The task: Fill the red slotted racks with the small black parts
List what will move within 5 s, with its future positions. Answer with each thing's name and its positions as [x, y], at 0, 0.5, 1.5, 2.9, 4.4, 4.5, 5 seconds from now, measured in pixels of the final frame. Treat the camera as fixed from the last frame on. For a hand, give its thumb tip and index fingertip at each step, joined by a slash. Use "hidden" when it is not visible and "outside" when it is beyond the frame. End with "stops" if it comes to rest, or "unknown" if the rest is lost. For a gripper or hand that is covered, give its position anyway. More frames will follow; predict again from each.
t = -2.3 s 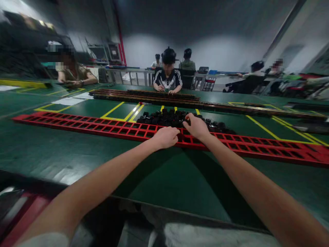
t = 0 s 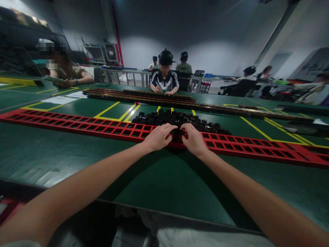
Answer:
right hand: [184, 136]/[178, 131] [181, 135]/[176, 129] [179, 136]/[173, 132] [178, 137]/[173, 136] [178, 137]/[174, 139] [178, 137]/[174, 139] [179, 136]/[173, 136]

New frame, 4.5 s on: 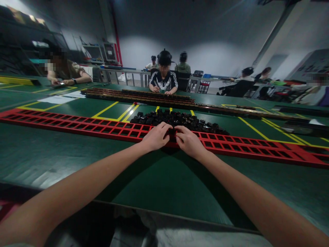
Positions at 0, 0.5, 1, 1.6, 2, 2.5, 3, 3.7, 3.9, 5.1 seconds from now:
right hand: [176, 136]/[172, 138] [177, 136]/[171, 136] [177, 135]/[171, 136] [177, 135]/[173, 139] [183, 134]/[174, 131] [180, 134]/[172, 130] [176, 136]/[169, 132] [175, 136]/[168, 132] [176, 135]/[171, 131] [191, 129]/[188, 124]

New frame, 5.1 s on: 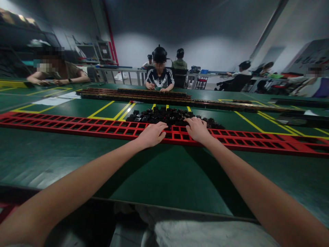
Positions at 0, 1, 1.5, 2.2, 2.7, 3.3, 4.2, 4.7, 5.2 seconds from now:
small black plastic part: hidden [188, 122] [189, 122] [186, 121] [184, 122] [185, 125] [184, 124] [181, 125] [177, 126]
right hand: [187, 125]/[184, 121] [187, 124]/[184, 121] [186, 124]/[186, 117] [187, 124]/[182, 114] [185, 126]/[179, 118] [185, 127]/[180, 123] [183, 126]/[180, 120] [182, 126]/[177, 124] [180, 129]/[177, 128]

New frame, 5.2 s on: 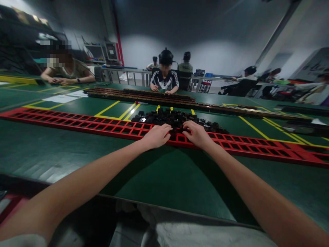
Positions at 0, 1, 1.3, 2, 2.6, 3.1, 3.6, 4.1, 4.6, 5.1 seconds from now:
right hand: [184, 132]/[182, 130] [183, 131]/[179, 131] [183, 132]/[179, 134] [183, 132]/[181, 133] [199, 127]/[196, 126] [196, 127]/[195, 127] [197, 127]/[195, 128] [198, 125]/[196, 126] [198, 125]/[190, 124] [197, 128]/[189, 122]

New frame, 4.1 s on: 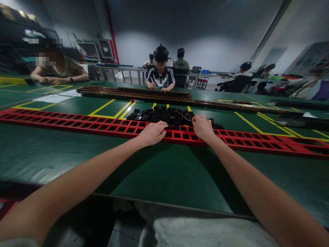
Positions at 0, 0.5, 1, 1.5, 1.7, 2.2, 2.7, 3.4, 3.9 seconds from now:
small black plastic part: [193, 121] [190, 123] [189, 122] [191, 122] [191, 123] [187, 126] [185, 127] stops
right hand: [194, 121]/[191, 122] [193, 121]/[186, 120] [193, 124]/[185, 118] [189, 125]/[189, 124] [190, 126]/[187, 121] [187, 129]/[185, 124] [185, 130]/[181, 127] [186, 128]/[184, 128] [186, 127]/[184, 128]

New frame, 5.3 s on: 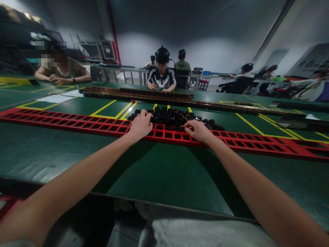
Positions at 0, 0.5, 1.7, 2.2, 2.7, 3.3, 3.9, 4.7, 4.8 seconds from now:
small black plastic part: [152, 118] [157, 121] [158, 124] stops
left hand: [151, 122]/[152, 117] [158, 123]/[158, 120] [160, 126]/[159, 124] [160, 127]/[159, 125] [160, 126]/[162, 120] [158, 127]/[161, 123] [159, 125]/[163, 122] stops

